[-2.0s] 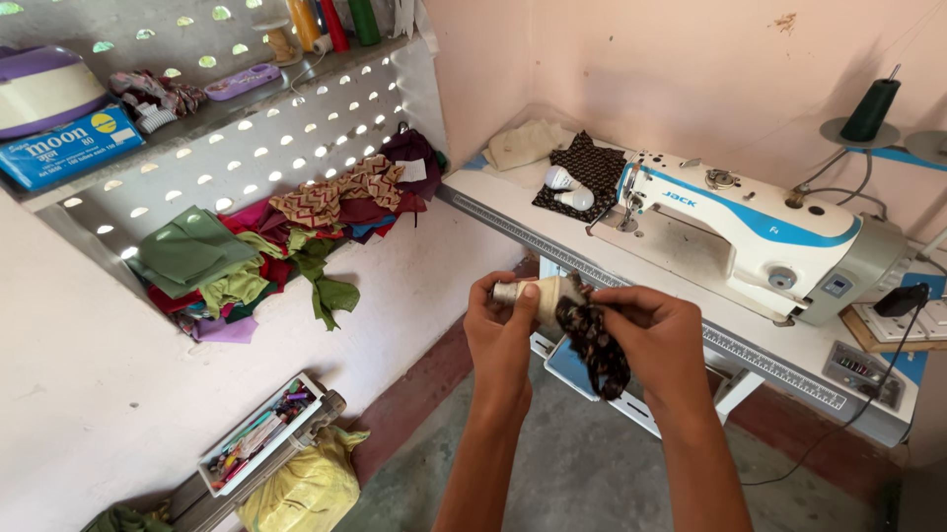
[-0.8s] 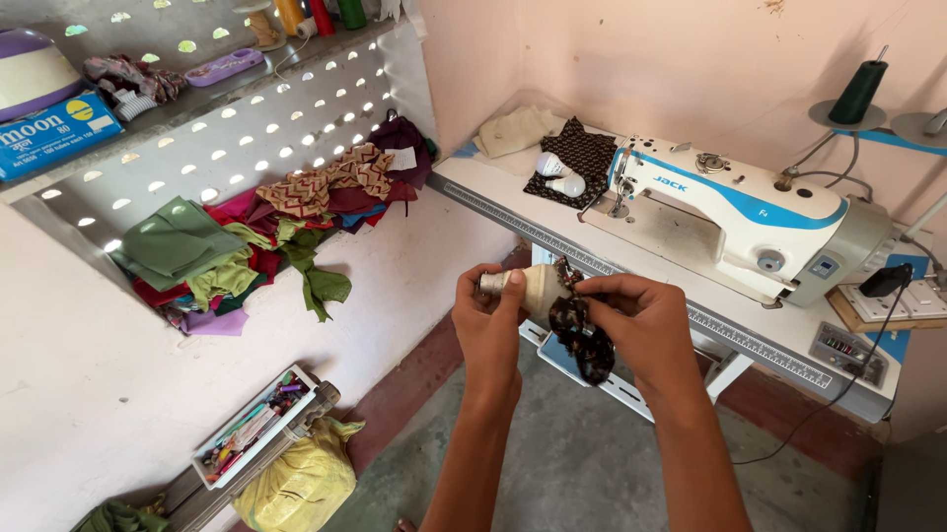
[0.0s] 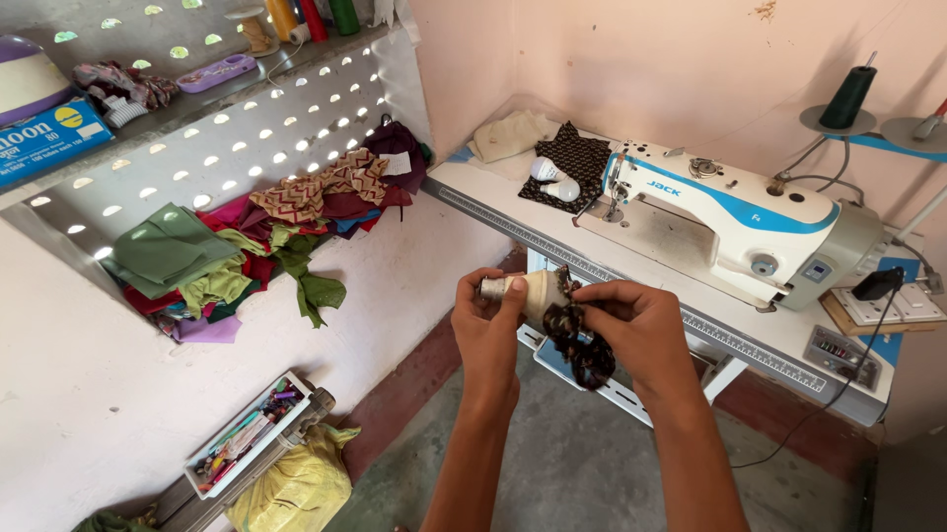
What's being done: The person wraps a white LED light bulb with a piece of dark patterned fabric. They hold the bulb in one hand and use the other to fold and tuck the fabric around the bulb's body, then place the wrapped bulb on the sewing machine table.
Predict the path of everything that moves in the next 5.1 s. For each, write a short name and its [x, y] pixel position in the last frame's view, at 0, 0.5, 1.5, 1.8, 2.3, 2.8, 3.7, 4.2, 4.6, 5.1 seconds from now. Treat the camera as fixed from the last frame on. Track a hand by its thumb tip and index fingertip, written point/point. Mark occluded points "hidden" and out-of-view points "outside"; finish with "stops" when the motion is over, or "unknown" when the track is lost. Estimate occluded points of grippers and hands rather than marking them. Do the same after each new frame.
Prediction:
dark patterned fabric scrap: [579, 338] [582, 338] [584, 330] [579, 321] [589, 327] [591, 322] [575, 322] [577, 329] [578, 321] [578, 304]
left hand: [518, 279]/[503, 274] [523, 274]/[509, 266] [526, 265]/[518, 255] [526, 267]/[517, 254] [529, 271]/[521, 258] [530, 271]/[522, 256] [518, 271]/[511, 255] [523, 272]/[505, 251] [521, 268]/[519, 251] [523, 268]/[524, 242]
right hand: [580, 312]/[575, 296] [585, 311]/[580, 295] [594, 304]/[588, 290] [588, 305]/[584, 289] [599, 300]/[590, 289] [600, 301]/[592, 289] [586, 312]/[580, 297] [587, 315]/[579, 295] [584, 302]/[576, 289] [559, 318]/[565, 281]

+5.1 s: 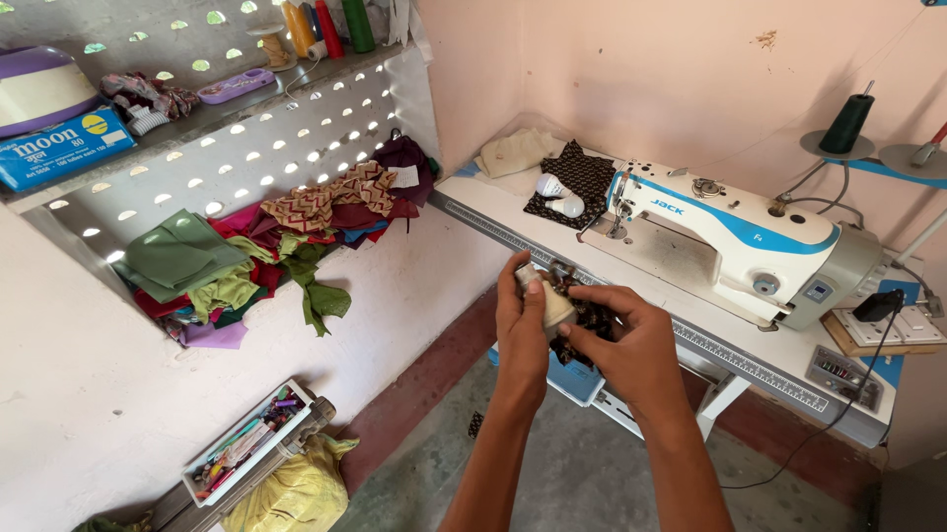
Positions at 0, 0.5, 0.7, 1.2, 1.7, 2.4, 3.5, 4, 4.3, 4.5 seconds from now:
cream-white LED bulb: [552, 303] [552, 305] [547, 306] [552, 310] [558, 318] [553, 321] [558, 330] [557, 319] stops
dark patterned fabric scrap: [583, 318] [575, 322] [574, 324] [579, 313] [583, 304] [571, 302] [587, 325] [588, 313] [586, 325] [586, 310]
left hand: [529, 281]/[531, 255] [530, 281]/[529, 254] [524, 283]/[523, 256] [527, 285]/[530, 260] [544, 288]/[545, 259] [536, 288]/[540, 262] [545, 291]/[563, 288] [544, 285]/[567, 273] [542, 286]/[557, 273] [549, 286]/[560, 269]
right hand: [564, 331]/[571, 295] [569, 325]/[563, 299] [588, 322]/[569, 291] [564, 318]/[562, 287] [580, 310]/[592, 288] [569, 319]/[561, 292] [582, 330]/[577, 305] [586, 313]/[585, 290] [580, 321]/[575, 301] [585, 307]/[585, 285]

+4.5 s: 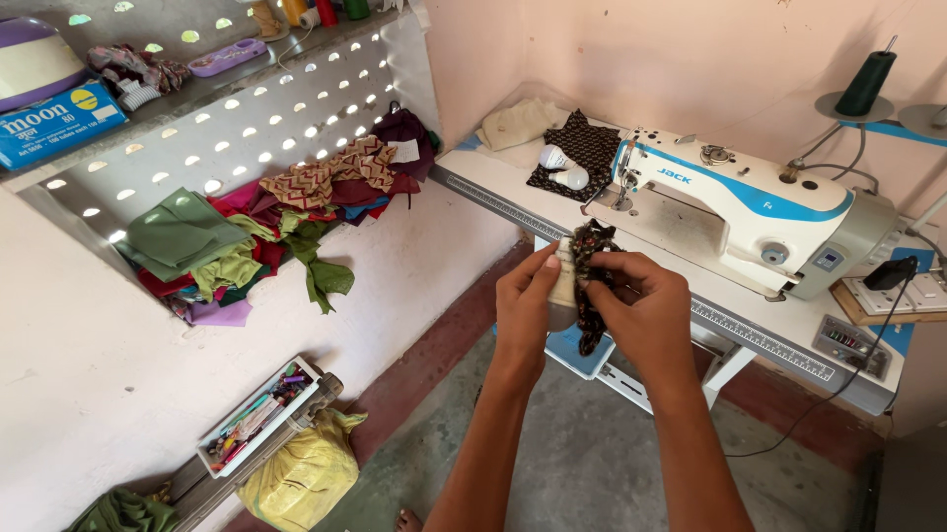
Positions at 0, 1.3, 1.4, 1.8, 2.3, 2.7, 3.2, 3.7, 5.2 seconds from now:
cream-white LED bulb: [562, 287] [551, 292] [550, 294] [553, 298] [550, 293] [539, 282] stops
dark patterned fabric scrap: [590, 284] [578, 298] [578, 286] [579, 287] [578, 288] [580, 309] [578, 306] [573, 305] [569, 311]
left hand: [553, 260]/[564, 243] [543, 273]/[552, 250] [541, 278]/[550, 252] [551, 277]/[557, 251] [542, 277]/[549, 245] [551, 281]/[550, 245] [545, 276]/[540, 247] [527, 272]/[541, 254] [527, 281]/[541, 255]
right hand: [589, 281]/[590, 259] [569, 286]/[572, 270] [571, 286]/[574, 271] [571, 285]/[578, 269] [565, 290]/[571, 271] [567, 308]/[567, 290] [564, 305]/[563, 285] [558, 300]/[561, 280] [555, 296]/[559, 278]

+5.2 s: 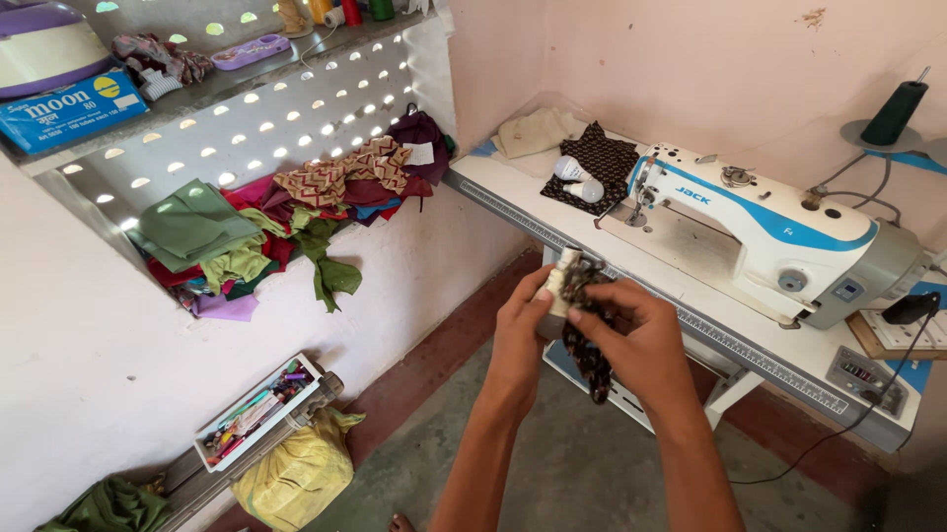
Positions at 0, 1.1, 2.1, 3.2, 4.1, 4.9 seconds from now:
dark patterned fabric scrap: [587, 328] [589, 325] [597, 315] [581, 319] [580, 315] [586, 304]
right hand: [574, 312]/[579, 293] [576, 309]/[581, 292] [591, 296]/[601, 275] [573, 311]/[567, 292] [573, 313]/[569, 298] [580, 299]/[583, 286]

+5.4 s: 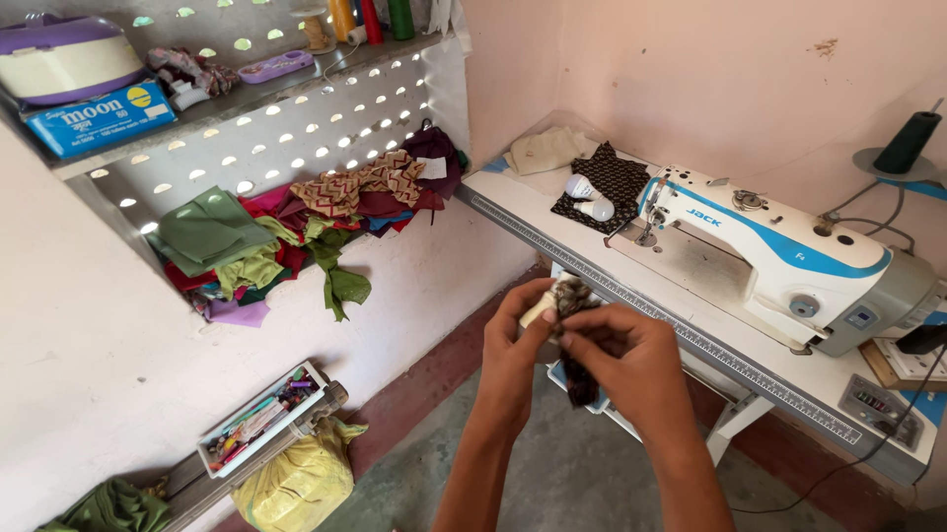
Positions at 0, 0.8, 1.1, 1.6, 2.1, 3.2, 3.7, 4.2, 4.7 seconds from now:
cream-white LED bulb: [543, 313] [563, 310] [576, 314] [562, 307] [557, 314] [500, 344] [477, 331] [447, 317] [441, 307]
dark patterned fabric scrap: [577, 328] [594, 325] [589, 283] [584, 284] [571, 294] [507, 348] [497, 340] [458, 314] [453, 301]
left hand: [552, 309]/[556, 284] [568, 313]/[562, 275] [584, 314]/[572, 273] [567, 304]/[559, 266] [564, 316]/[550, 273] [504, 322]/[497, 298] [452, 295]/[477, 282] [423, 286]/[442, 270] [414, 273]/[425, 256]
right hand: [567, 339]/[564, 324] [586, 310]/[593, 291] [605, 305]/[590, 286] [599, 313]/[590, 282] [598, 312]/[588, 282] [530, 330]/[510, 318] [500, 303]/[481, 297] [464, 288]/[457, 278] [457, 278]/[447, 274]

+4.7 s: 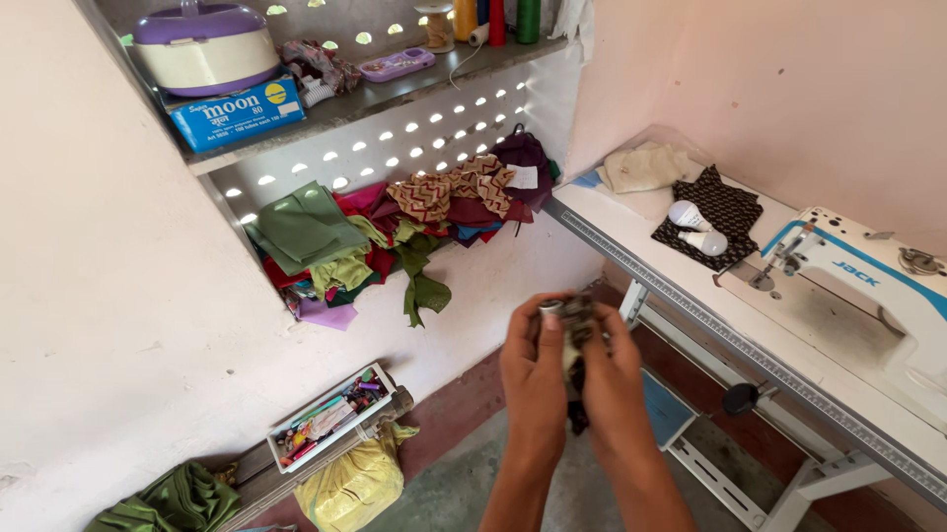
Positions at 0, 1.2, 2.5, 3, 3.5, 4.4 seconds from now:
cream-white LED bulb: [570, 350] [597, 345] [572, 331] [564, 329] [559, 335] [585, 371]
dark patterned fabric scrap: [577, 343] [604, 366] [588, 338] [574, 327] [571, 324] [606, 401]
left hand: [551, 314]/[560, 294] [595, 314]/[605, 292] [563, 293]/[563, 288] [545, 293]/[551, 284] [541, 309]/[540, 296] [569, 338]/[569, 324]
right hand: [586, 319]/[570, 311] [624, 318]/[596, 308] [594, 295]/[579, 300] [579, 294]/[569, 299] [574, 296]/[567, 306] [597, 332]/[568, 342]

